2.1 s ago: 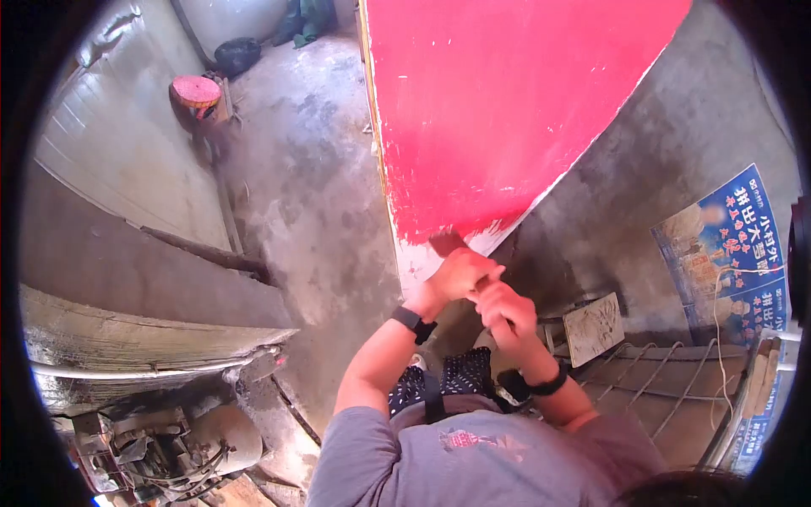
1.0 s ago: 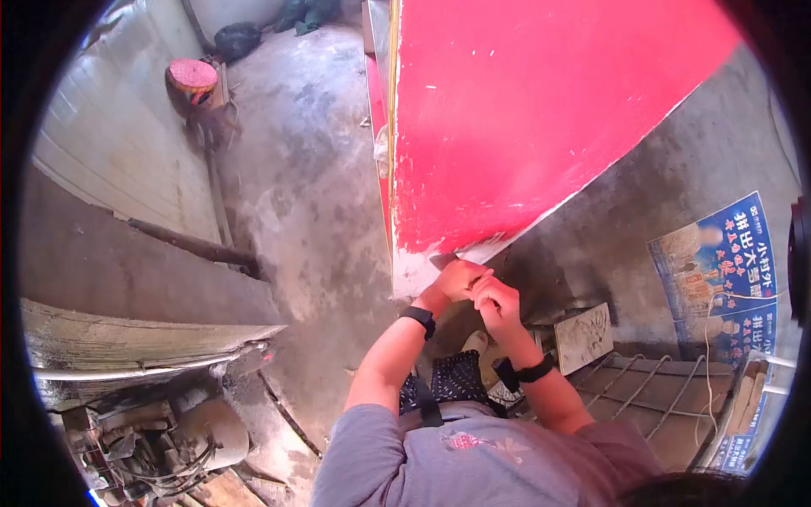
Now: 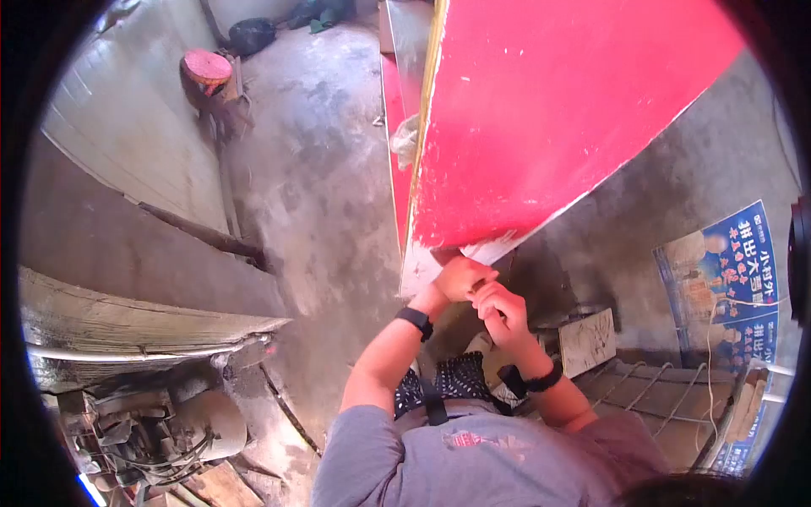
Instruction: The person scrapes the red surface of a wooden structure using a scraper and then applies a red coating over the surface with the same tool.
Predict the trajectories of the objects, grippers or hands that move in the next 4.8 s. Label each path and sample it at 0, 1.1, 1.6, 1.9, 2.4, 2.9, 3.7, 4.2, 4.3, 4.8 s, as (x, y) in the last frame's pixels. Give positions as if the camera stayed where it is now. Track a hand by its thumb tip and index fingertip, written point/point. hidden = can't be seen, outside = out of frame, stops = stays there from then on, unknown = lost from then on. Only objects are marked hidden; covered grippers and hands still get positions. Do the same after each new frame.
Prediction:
wooden spatula scraper: (451, 259) (438, 263) (459, 265) (464, 269) (466, 265) (520, 262) (525, 266) (523, 265) (530, 260) (566, 248)
left hand: (498, 284)/(480, 286) (480, 292)/(462, 293) (496, 297)/(478, 299) (496, 293)/(479, 296) (486, 293)/(483, 290) (540, 308)/(545, 302) (532, 308)/(537, 303) (533, 300)/(532, 298) (543, 297)/(539, 293) (554, 276)/(541, 278)
right hand: (484, 308)/(487, 316) (467, 331)/(469, 338) (480, 347)/(482, 352) (478, 331)/(480, 335) (485, 315)/(483, 313) (546, 331)/(543, 310) (541, 324)/(535, 305) (533, 319)/(525, 308) (541, 320)/(533, 303) (549, 334)/(566, 330)

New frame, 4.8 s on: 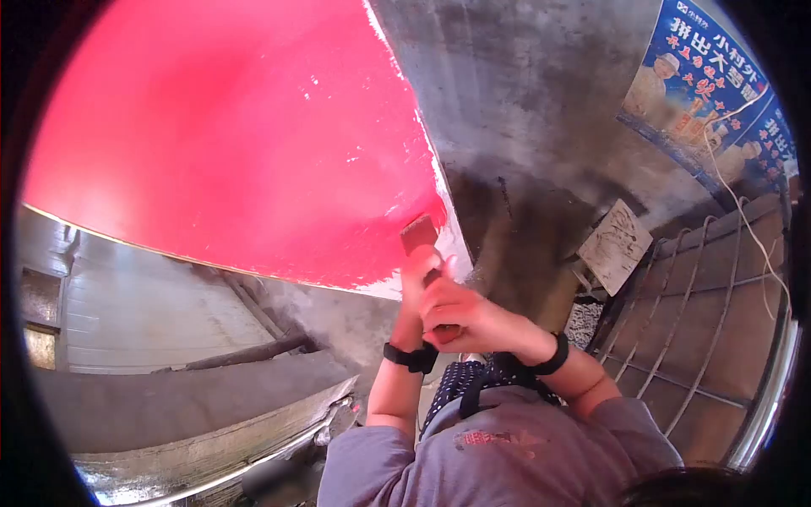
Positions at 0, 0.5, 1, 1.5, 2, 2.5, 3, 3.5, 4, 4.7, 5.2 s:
wooden spatula scraper: (422, 241) (439, 232) (439, 236) (439, 241) (416, 261) (415, 265) (413, 265) (426, 261) (427, 259) (429, 260) (434, 253)
left hand: (449, 261)/(432, 274) (439, 247)/(438, 244) (443, 252)/(437, 263) (451, 259)/(443, 267) (448, 283)/(435, 292) (448, 288)/(436, 295) (445, 292)/(436, 300) (447, 274)/(441, 277) (455, 293)/(450, 291) (459, 288)/(450, 285) (463, 277)/(454, 279)
right hand: (430, 340)/(438, 331) (412, 289)/(419, 282) (419, 288)/(429, 288) (435, 306)/(441, 304) (432, 335)/(437, 336) (437, 331)/(444, 337) (431, 349)/(435, 349) (430, 300)/(433, 306) (443, 306)/(446, 310) stops

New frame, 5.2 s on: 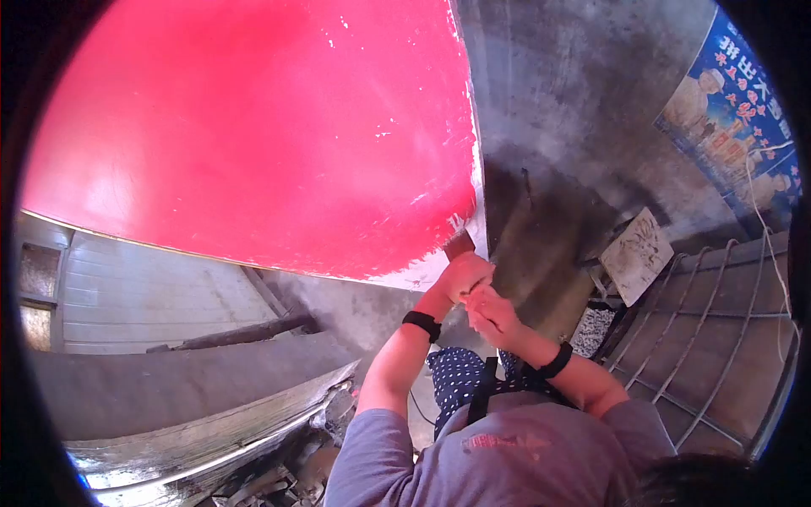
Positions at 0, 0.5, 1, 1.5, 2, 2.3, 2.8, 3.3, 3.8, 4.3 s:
wooden spatula scraper: (461, 250) (469, 248) (464, 244) (425, 262) (448, 167) (442, 167) (471, 209) (453, 258) (476, 278) (488, 279)
left hand: (490, 279)/(479, 279) (500, 274)/(489, 277) (507, 273)/(492, 281) (522, 282)/(509, 302) (520, 251)/(512, 250) (515, 238)/(508, 232) (513, 269)/(515, 261) (521, 305)/(528, 307) (534, 341)/(544, 333) (532, 347)/(544, 340)
right hand: (475, 315)/(475, 320) (485, 307)/(486, 312) (494, 335)/(498, 339) (538, 399)/(513, 423) (542, 323)/(547, 278) (517, 281)/(496, 294) (518, 295)/(509, 316) (531, 342)/(532, 318) (527, 343)/(536, 323) (524, 347)/(532, 331)

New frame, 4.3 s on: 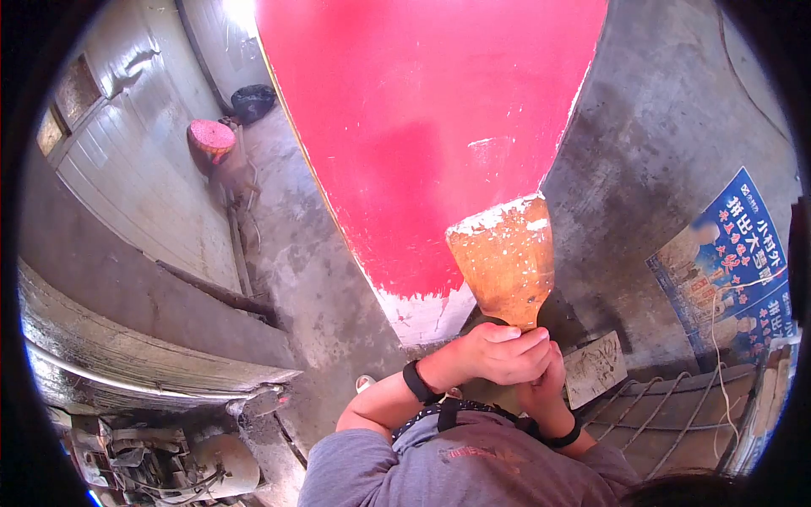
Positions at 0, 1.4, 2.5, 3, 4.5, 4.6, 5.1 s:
wooden spatula scraper: (513, 302) (513, 214) (523, 214) (474, 296) (381, 306) (380, 306) (391, 306)
left hand: (531, 357)/(542, 352) (547, 302)/(546, 291) (564, 292)/(543, 295) (514, 339)/(507, 334) (426, 341)/(414, 343) stops
right hand: (517, 365)/(531, 348) (532, 362)/(529, 361) (530, 345)/(530, 347) (505, 377)/(501, 372) (398, 381)/(393, 388) (398, 377)/(395, 388) unknown

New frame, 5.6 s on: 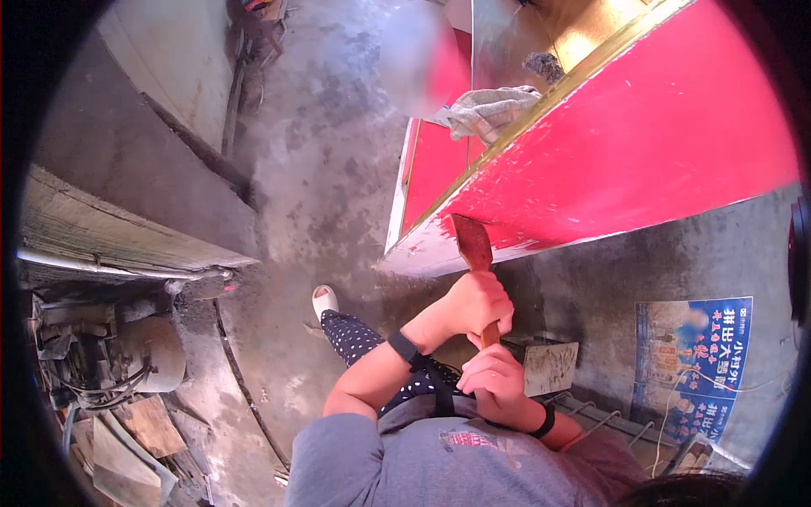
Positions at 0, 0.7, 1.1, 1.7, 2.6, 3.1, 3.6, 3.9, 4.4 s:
wooden spatula scraper: (478, 259) (476, 257) (504, 297) (477, 252) (453, 251) (458, 251) (458, 256) (489, 259) (470, 252)
left hand: (502, 314)/(489, 315) (506, 305)/(491, 306) (518, 345)/(530, 331) (529, 287)/(514, 287) (499, 288)/(488, 287) (505, 280)/(492, 279) (496, 278)/(487, 281) (515, 296)/(514, 287) (503, 291)/(498, 282)
right hand: (475, 376)/(471, 386) (486, 348)/(483, 358) (528, 364)/(523, 350) (531, 344)/(525, 351) (480, 302)/(484, 313) (489, 304)/(493, 318) (485, 312)/(488, 322) (491, 356)/(494, 359) (487, 308)/(494, 317)

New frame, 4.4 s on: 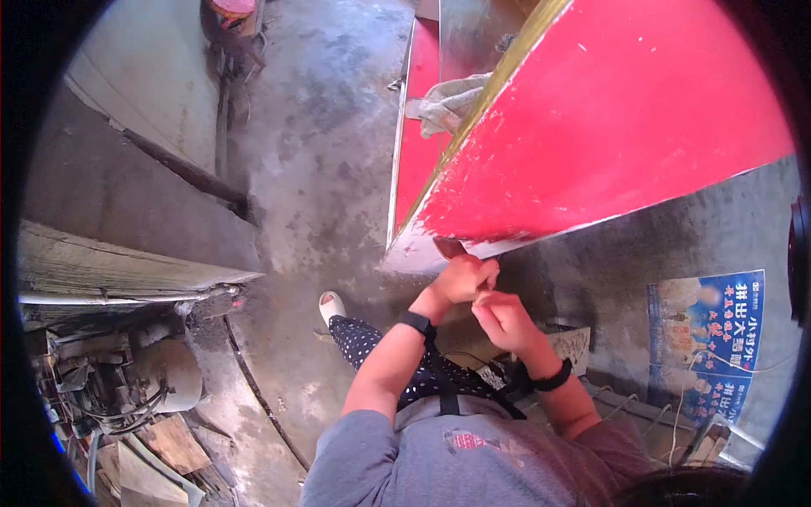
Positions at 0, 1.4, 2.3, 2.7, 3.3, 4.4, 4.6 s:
wooden spatula scraper: (454, 252) (470, 294) (457, 265) (450, 265) (445, 260) (458, 256) (433, 250)
left hand: (495, 288)/(488, 280) (490, 340)/(504, 331) (453, 328)/(460, 314) (448, 325)/(456, 313) (446, 331)/(452, 319) (483, 330)/(489, 317) (469, 311)/(471, 299)
right hand: (473, 311)/(482, 319) (502, 349)/(494, 337) (466, 326)/(466, 318) (460, 328)/(460, 322) (452, 334)/(449, 333) (483, 340)/(488, 315) (465, 312)/(465, 294)

